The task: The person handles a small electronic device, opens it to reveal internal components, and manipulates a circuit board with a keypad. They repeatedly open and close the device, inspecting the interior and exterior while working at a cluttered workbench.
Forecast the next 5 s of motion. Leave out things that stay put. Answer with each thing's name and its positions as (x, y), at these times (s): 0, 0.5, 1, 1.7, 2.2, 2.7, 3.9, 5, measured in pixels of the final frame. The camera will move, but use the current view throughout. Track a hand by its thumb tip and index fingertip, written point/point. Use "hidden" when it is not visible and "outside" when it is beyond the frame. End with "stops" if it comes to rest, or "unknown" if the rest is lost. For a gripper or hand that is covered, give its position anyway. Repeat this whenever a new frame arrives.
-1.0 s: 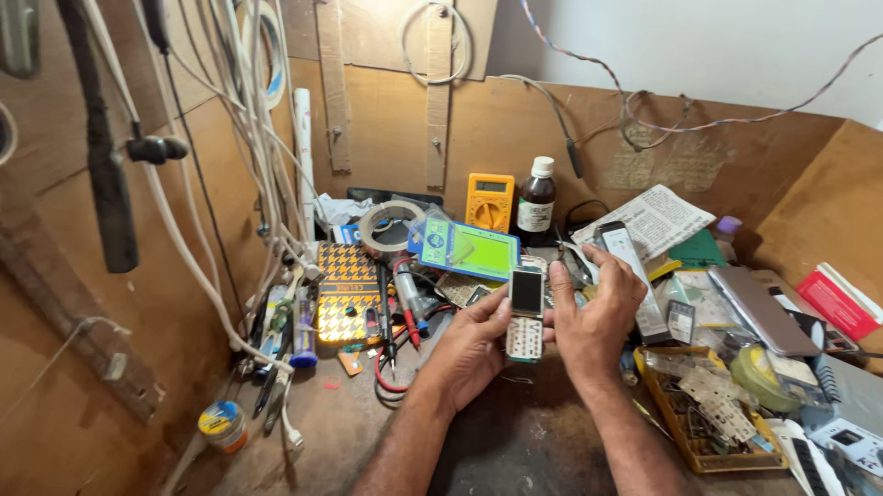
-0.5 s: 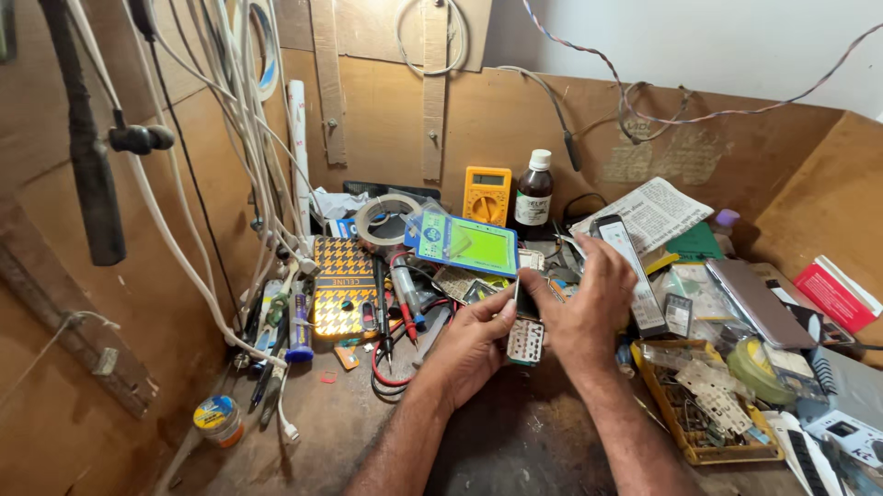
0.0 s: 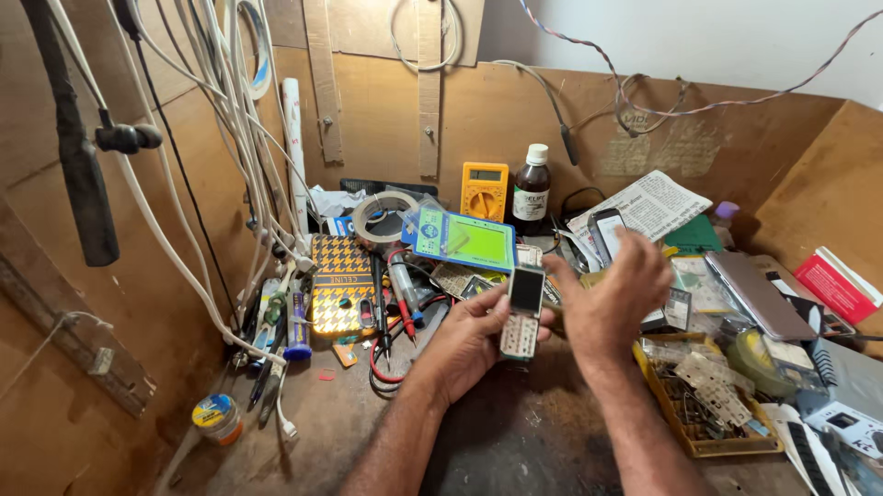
opened keypad phone with screen: (523, 313) (532, 315) (546, 328) (538, 328) (545, 327) (537, 325) (495, 290) (476, 294)
left hand: (505, 298)/(529, 282) (526, 304)/(535, 275) (541, 323)/(551, 296) (536, 320)/(548, 289) (532, 324)/(546, 298) (525, 321)/(540, 291) (478, 277)/(496, 274) (489, 280)/(488, 267)
right hand: (540, 260)/(617, 228) (559, 250)/(577, 245) (561, 246)/(591, 222) (542, 237)/(576, 211) (566, 238)/(600, 213) (565, 246)/(597, 221) (539, 258)/(542, 285) (592, 242)/(581, 251)

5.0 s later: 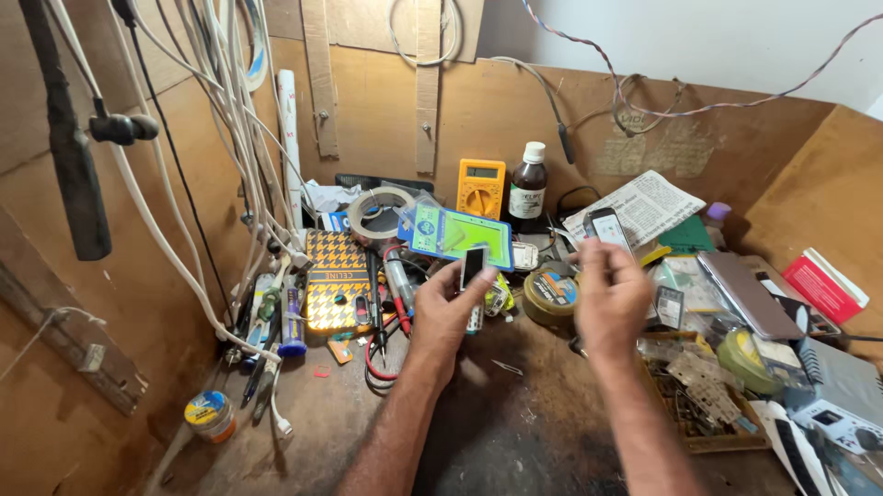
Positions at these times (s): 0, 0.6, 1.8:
opened keypad phone with screen: (473, 288) (505, 312) (489, 312)
left hand: (487, 275)/(485, 262) (519, 326)/(510, 284) (496, 328)/(482, 265)
right hand: (590, 240)/(578, 248) (622, 346)/(631, 344) (531, 299)/(543, 289)

